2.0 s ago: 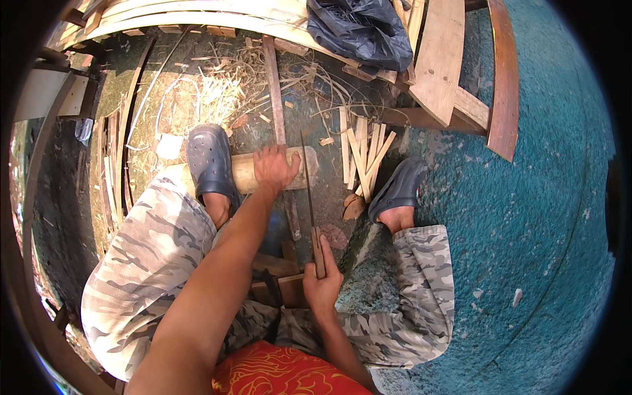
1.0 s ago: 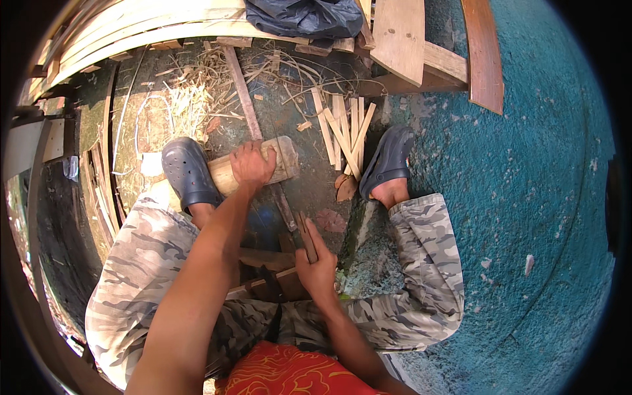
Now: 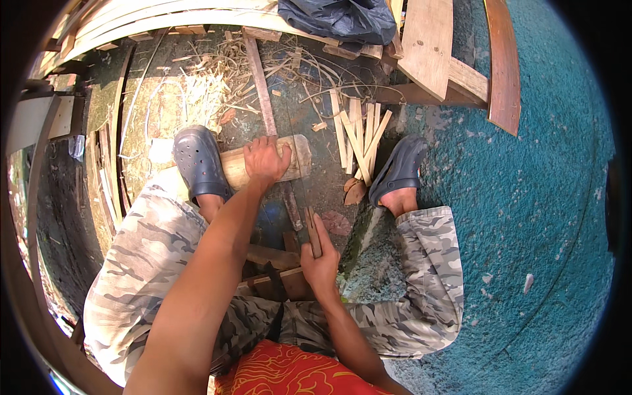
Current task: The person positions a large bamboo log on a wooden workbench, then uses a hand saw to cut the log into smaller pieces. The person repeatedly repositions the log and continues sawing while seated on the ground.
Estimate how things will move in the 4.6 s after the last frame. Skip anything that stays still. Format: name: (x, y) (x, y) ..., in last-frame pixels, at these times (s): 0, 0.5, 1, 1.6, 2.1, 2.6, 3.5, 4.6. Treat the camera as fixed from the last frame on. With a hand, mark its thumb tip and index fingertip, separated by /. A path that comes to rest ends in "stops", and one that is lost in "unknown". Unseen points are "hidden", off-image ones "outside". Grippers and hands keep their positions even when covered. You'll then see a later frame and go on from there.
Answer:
hand saw with wooden handle: (304, 192) (306, 201) (307, 206) (299, 168) (298, 172) (302, 170) (309, 221) (305, 209)
left hand: (285, 146)/(274, 140) (287, 147)/(275, 141) (287, 146)/(275, 140) (287, 145)/(274, 140) (285, 146)/(273, 139) (286, 148)/(275, 142) (288, 150)/(277, 144) (276, 191)/(269, 143)
right hand: (306, 235)/(317, 205) (310, 248)/(318, 218) (313, 256)/(320, 226) (304, 212)/(313, 183) (302, 220)/(311, 190) (307, 218)/(314, 190) (313, 268)/(321, 241) (306, 254)/(314, 229)

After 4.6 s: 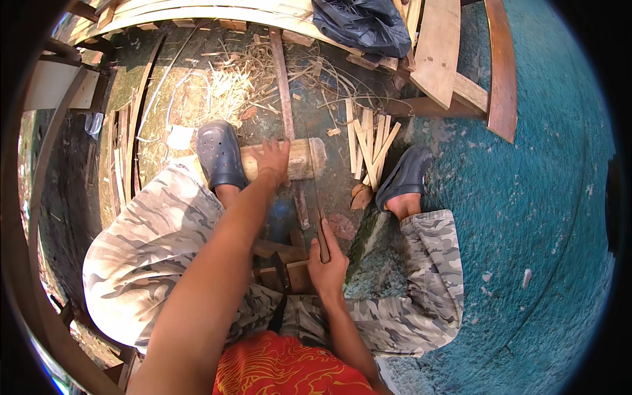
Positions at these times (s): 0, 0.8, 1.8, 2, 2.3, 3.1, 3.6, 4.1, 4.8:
hand saw with wooden handle: (318, 197) (310, 157) (312, 144) (318, 199) (313, 143) (318, 209) (321, 206) (316, 209) (311, 147)
right hand: (315, 241)/(325, 218) (311, 200)/(318, 173) (303, 192)/(314, 165) (309, 251)/(324, 219) (305, 191)/(317, 163) (316, 254)/(324, 225) (320, 246)/(329, 217) (318, 257)/(325, 225) (313, 196)/(320, 169)

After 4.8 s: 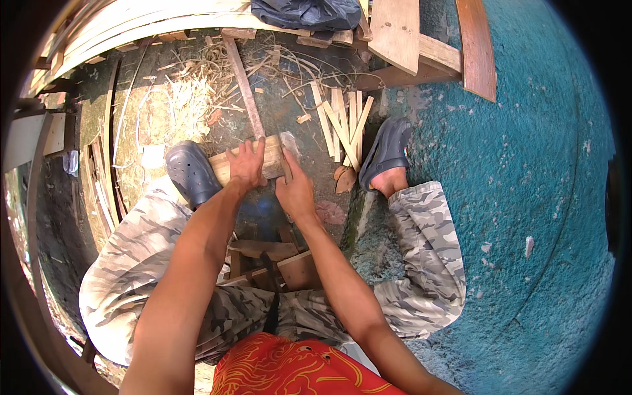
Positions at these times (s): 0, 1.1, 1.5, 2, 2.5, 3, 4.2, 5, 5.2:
hand saw with wooden handle: (279, 143) (279, 160) (290, 196) (297, 200) (288, 163) (295, 185) (279, 135) (296, 194) (286, 157)
left hand: (263, 184)/(262, 140) (261, 185)/(261, 140) (261, 187)/(259, 140) (273, 141)/(255, 137) (271, 141)/(255, 140) (270, 140)/(254, 140) (272, 136)/(259, 136) stops
right hand: (291, 193)/(294, 164) (287, 210)/(293, 178) (300, 255)/(307, 226) (306, 256)/(312, 231) (291, 206)/(294, 189) (297, 225)/(301, 205) (287, 168)/(290, 155) (304, 224)/(308, 202) (292, 188)/(294, 174)

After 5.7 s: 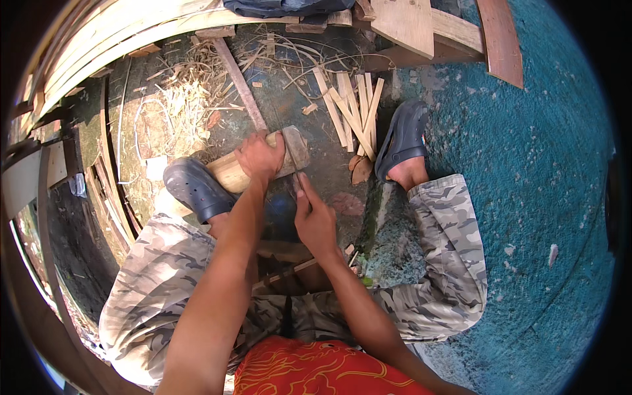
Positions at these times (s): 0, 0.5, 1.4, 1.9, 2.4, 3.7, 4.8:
hand saw with wooden handle: (291, 158) (293, 164) (305, 201) (305, 208) (307, 199) (279, 126) (289, 153)
right hand: (303, 202)/(305, 184) (305, 203)/(307, 182) (314, 244)/(318, 221) (313, 256)/(318, 231) (317, 244)/(320, 222) (290, 175)/(294, 158) (298, 198)/(304, 179)

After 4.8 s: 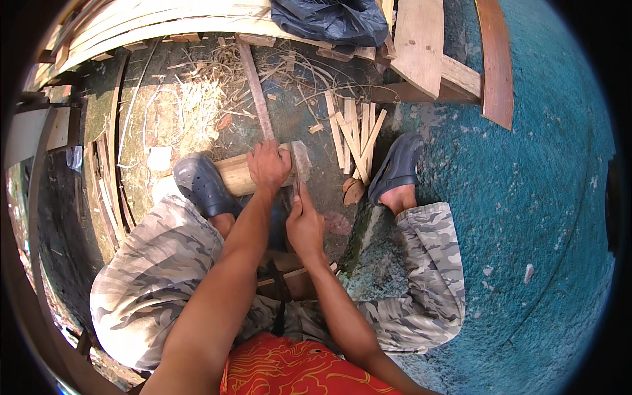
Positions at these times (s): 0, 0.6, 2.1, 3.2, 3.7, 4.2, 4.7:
hand saw with wooden handle: (295, 165) (297, 171) (297, 187) (299, 177) (297, 164) (306, 206) (305, 201)
left hand: (282, 151)/(276, 148) (285, 152)/(277, 148) (269, 176)/(275, 149) (261, 180)/(270, 157) (258, 179)/(267, 156) (270, 183)/(270, 145) (284, 147)/(272, 144)
right hand: (298, 208)/(305, 192) (297, 209)/(307, 190) (300, 224)/(308, 199) (295, 227)/(303, 201) (290, 208)/(298, 186) (307, 254)/(313, 231) (309, 254)/(311, 231)

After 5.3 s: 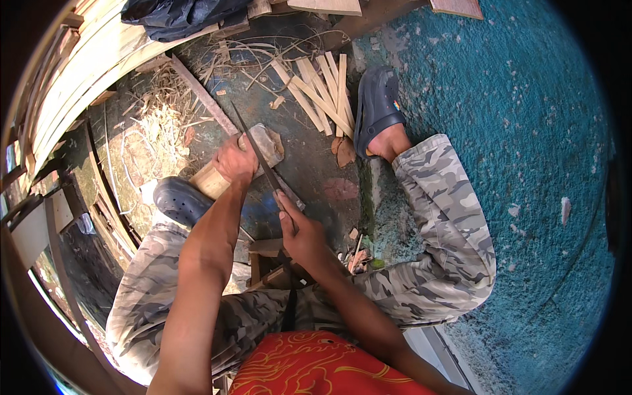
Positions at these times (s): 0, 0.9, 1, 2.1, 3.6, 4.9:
hand saw with wooden handle: (266, 168) (256, 155) (255, 152) (248, 136) (251, 142) (266, 172)
right hand: (283, 215)/(282, 191) (274, 199)/(277, 178) (268, 189)/(271, 168) (261, 169)/(262, 151) (265, 181)/(266, 160) (286, 217)/(284, 193)

